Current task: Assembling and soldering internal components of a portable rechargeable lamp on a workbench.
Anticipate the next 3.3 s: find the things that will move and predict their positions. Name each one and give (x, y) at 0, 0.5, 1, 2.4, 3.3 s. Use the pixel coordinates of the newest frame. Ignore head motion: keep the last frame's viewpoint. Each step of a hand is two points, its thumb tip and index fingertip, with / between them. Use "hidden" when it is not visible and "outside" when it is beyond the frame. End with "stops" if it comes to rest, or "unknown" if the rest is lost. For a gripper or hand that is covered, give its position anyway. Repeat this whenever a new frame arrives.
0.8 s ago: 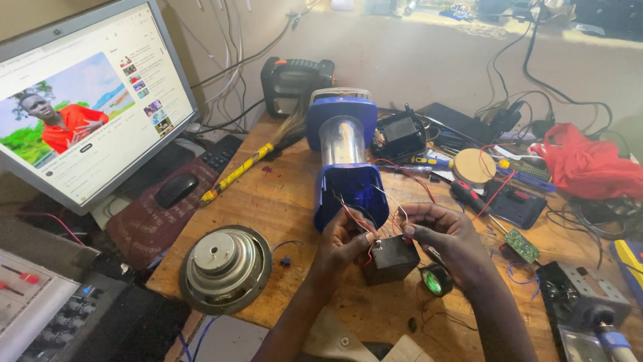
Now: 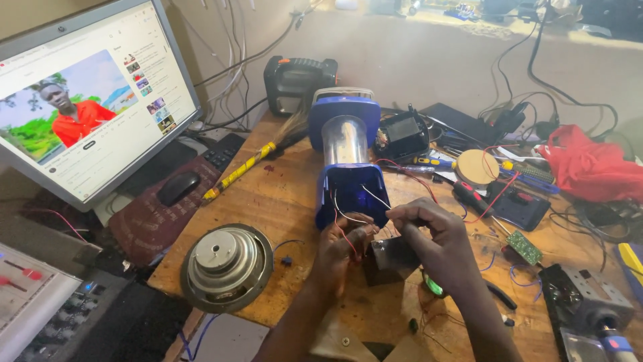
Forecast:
white lamp wire: (377, 198) (374, 200) (374, 200) (358, 209) (368, 204)
white lamp wire: (349, 216) (355, 219) (359, 219) (354, 212) (360, 207)
left hand: (373, 231)/(370, 227) (371, 230)/(374, 228) (365, 228)/(374, 214) (371, 215)/(369, 208) (355, 226)/(348, 215)
right hand: (400, 223)/(388, 217) (381, 236)/(376, 227) (387, 229)/(383, 233) (383, 220)/(375, 213) (388, 215)/(383, 212)

